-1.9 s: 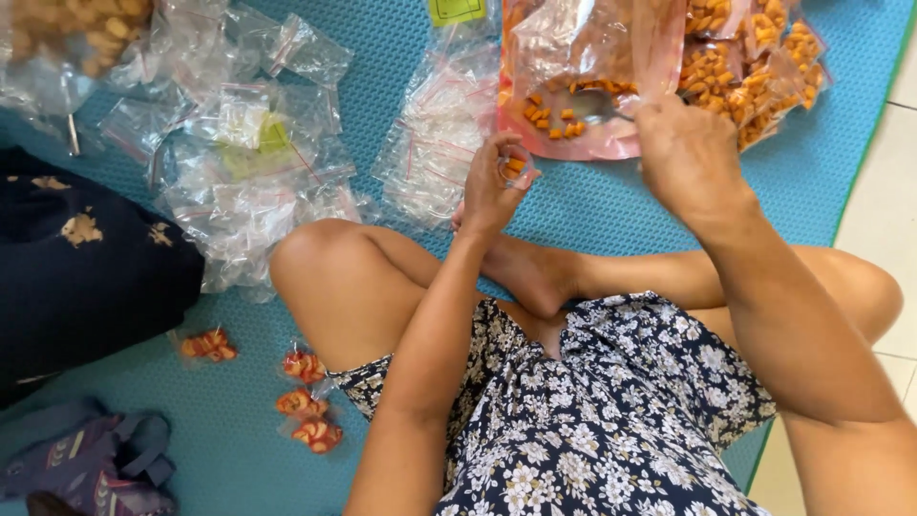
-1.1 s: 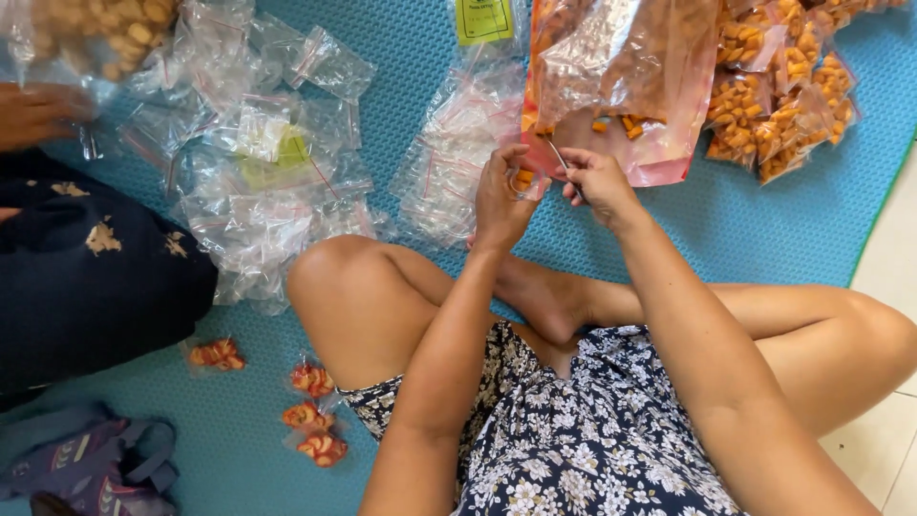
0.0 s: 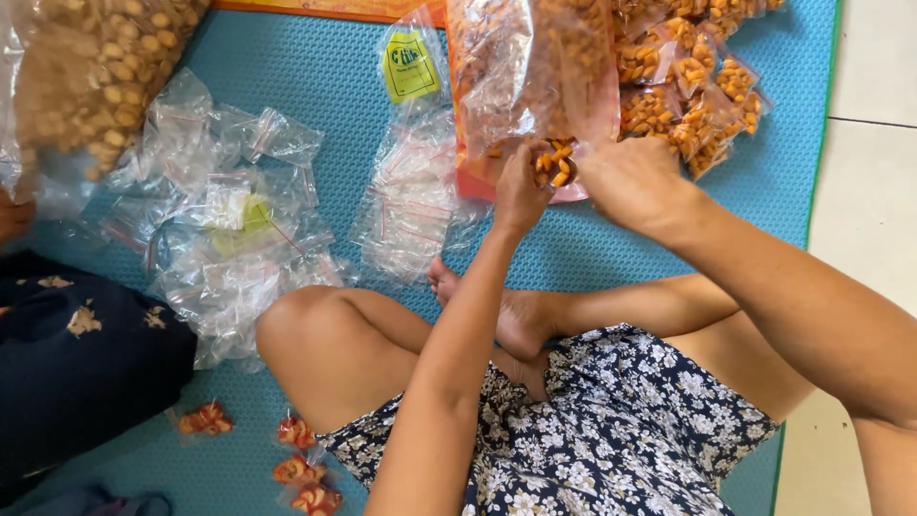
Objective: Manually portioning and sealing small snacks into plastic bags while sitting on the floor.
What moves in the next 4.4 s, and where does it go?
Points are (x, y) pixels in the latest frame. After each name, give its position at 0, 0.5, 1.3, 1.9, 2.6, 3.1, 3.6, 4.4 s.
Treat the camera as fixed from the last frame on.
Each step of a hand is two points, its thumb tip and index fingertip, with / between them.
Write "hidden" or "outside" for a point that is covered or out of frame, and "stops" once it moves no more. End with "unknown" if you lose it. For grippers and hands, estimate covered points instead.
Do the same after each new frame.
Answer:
metal spoon: (580, 166) (594, 162) (520, 148) (570, 171) (578, 147) (561, 156) (583, 172) (667, 233)
small clear zip bag: (545, 168) (529, 171) (494, 179) (524, 173) (529, 171) (527, 173) (553, 179) (638, 188)
left hand: (552, 190)/(546, 148) (551, 185)/(530, 150) (518, 188)/(495, 155) (534, 187)/(525, 152) (552, 181)/(533, 146) (551, 181)/(528, 146) (570, 183)/(558, 150) (624, 230)/(604, 179)
right hand: (603, 176)/(606, 189) (628, 189)/(630, 182) (539, 159)/(531, 150) (597, 175)/(588, 178) (615, 181)/(605, 169) (568, 165)/(558, 152) (562, 199)/(563, 191) (699, 193)/(720, 139)

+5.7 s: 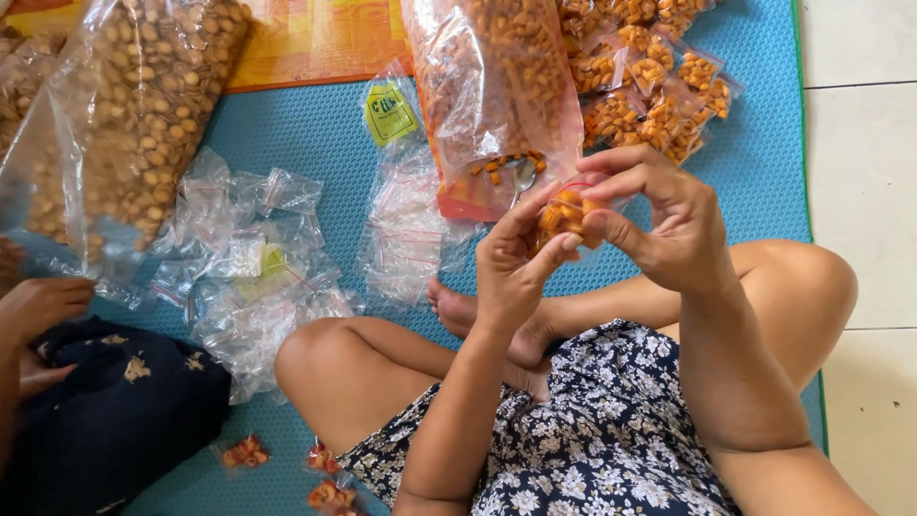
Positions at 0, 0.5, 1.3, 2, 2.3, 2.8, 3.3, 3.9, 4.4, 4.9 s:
small clear zip bag: (569, 216) (569, 218) (625, 223) (559, 218) (557, 227) (553, 217) (566, 233) (568, 237) (584, 245) (591, 247)
left hand: (576, 241)/(550, 187) (583, 258)/(563, 195) (567, 295)/(520, 177) (582, 244)/(561, 194) (587, 251)/(566, 203) (564, 229)/(541, 196) (543, 231)/(542, 219) (552, 241)/(548, 230) (559, 251)/(560, 236) (570, 257)/(571, 242)
right hand: (576, 220)/(584, 196) (603, 212)/(616, 200) (707, 228)/(745, 205) (593, 188)/(598, 160) (572, 200)/(586, 155) (592, 200)/(597, 189) (610, 230)/(614, 211) (605, 234)/(619, 223) (628, 259)/(609, 200) (611, 251)/(619, 243)

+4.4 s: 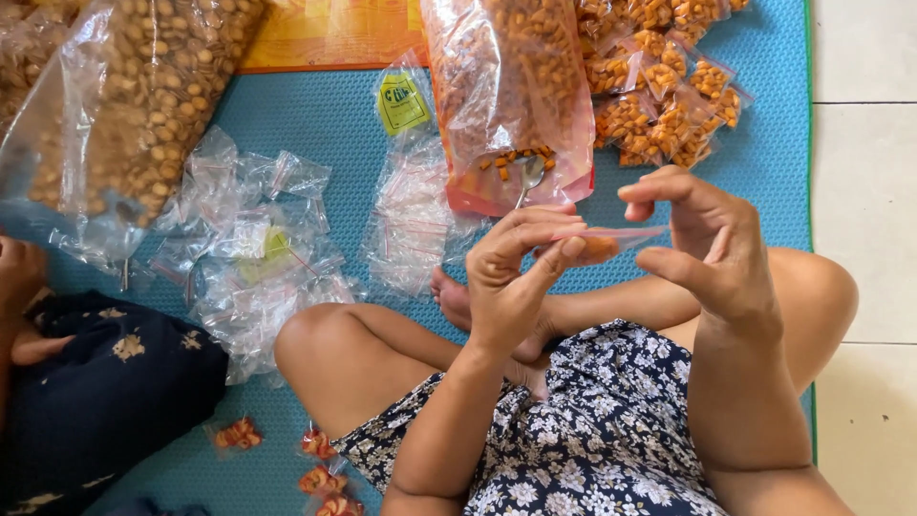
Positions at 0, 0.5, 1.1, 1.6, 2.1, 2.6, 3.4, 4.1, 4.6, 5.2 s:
small clear zip bag: (602, 244) (607, 246) (603, 249) (596, 249) (587, 250) (566, 216) (564, 241) stops
left hand: (577, 249)/(578, 234) (587, 255)/(589, 241) (597, 262)/(597, 244) (599, 264)/(598, 243) (587, 256)/(584, 245) (591, 241)/(528, 194) (567, 237)/(582, 215) (564, 249)/(554, 213) (560, 252)/(547, 209) (564, 253)/(549, 208)
right hand: (644, 261)/(628, 201) (627, 252)/(637, 244) (619, 254)/(627, 248) (613, 252)/(621, 248) (612, 260)/(615, 253) (620, 212)/(634, 221) (612, 233)/(615, 226) (615, 254)/(615, 244) (614, 267)/(601, 236) (602, 263)/(594, 246)

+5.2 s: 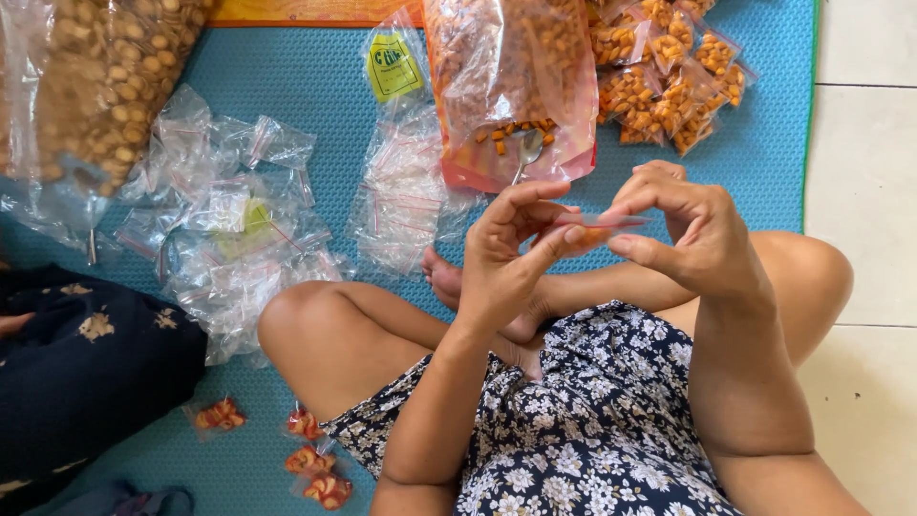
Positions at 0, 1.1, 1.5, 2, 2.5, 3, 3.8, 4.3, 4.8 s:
small clear zip bag: (587, 234) (576, 251) (572, 250) (680, 102) (668, 65) stops
left hand: (578, 239)/(564, 188) (567, 260)/(530, 195) (544, 249)/(508, 197) (494, 255)/(501, 246) (477, 279)/(497, 282) (471, 274)/(518, 280) (529, 345)/(530, 343) (402, 215)/(418, 222) (448, 218)/(441, 207)
right hand: (617, 251)/(609, 232) (582, 258)/(592, 262) (602, 255)/(610, 258) (715, 98)/(711, 82) (699, 239)/(693, 243) (712, 362)/(726, 359) (668, 229)/(664, 217) (477, 206)/(470, 203) (463, 249)/(458, 231)

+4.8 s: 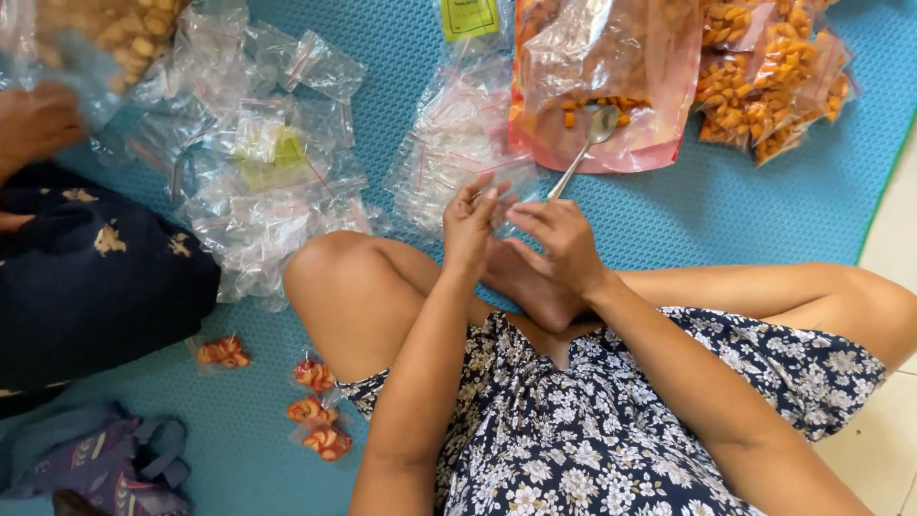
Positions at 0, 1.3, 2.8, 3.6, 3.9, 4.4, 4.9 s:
metal spoon: (579, 158) (579, 158) (579, 158) (576, 161) (611, 161) (607, 136) (574, 128)
small clear zip bag: (509, 193) (538, 216) (543, 220) (530, 216) stops
left hand: (494, 192)/(486, 178) (546, 214)/(537, 211) (543, 235)/(547, 196) (550, 226)/(520, 197) (550, 227)/(523, 195) (548, 233)/(536, 198) (549, 229)/(530, 191)
right hand: (510, 231)/(511, 211) (542, 230)/(543, 215) (539, 233)/(537, 217) (563, 176)/(574, 180) (606, 171)/(608, 170) (608, 155)/(606, 142) (578, 129)/(578, 122)

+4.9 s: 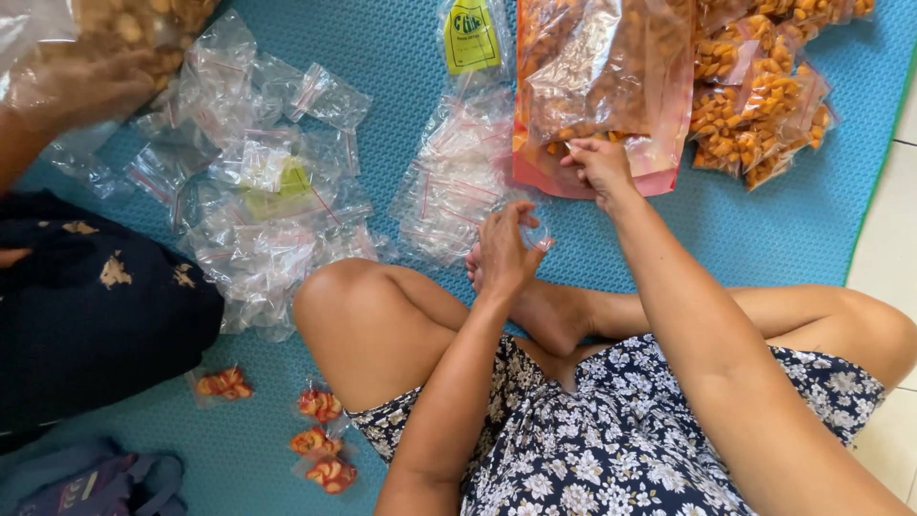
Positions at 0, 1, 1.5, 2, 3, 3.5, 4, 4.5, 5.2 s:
metal spoon: (572, 146) (626, 168) (627, 166) (636, 146) (566, 148) (582, 157) (610, 168) (605, 173) (600, 169)
small clear zip bag: (533, 229) (565, 170) (589, 169) (587, 154) (539, 200) (545, 193) (562, 182) (550, 181) (545, 184)
left hand: (552, 246)/(533, 210) (582, 184)/(561, 151) (597, 187)/(586, 150) (608, 174)/(588, 139) (564, 212)/(535, 170) (571, 206)/(548, 160) (594, 195)/(567, 143) (583, 194)/(552, 145) (572, 198)/(544, 143)
right hand: (576, 148)/(575, 141) (640, 182)/(631, 172) (647, 169)/(629, 175) (659, 158)/(665, 158) (571, 159)/(564, 143) (593, 172)/(579, 154) (624, 180)/(604, 165) (610, 186)/(598, 174) (618, 183)/(604, 166)

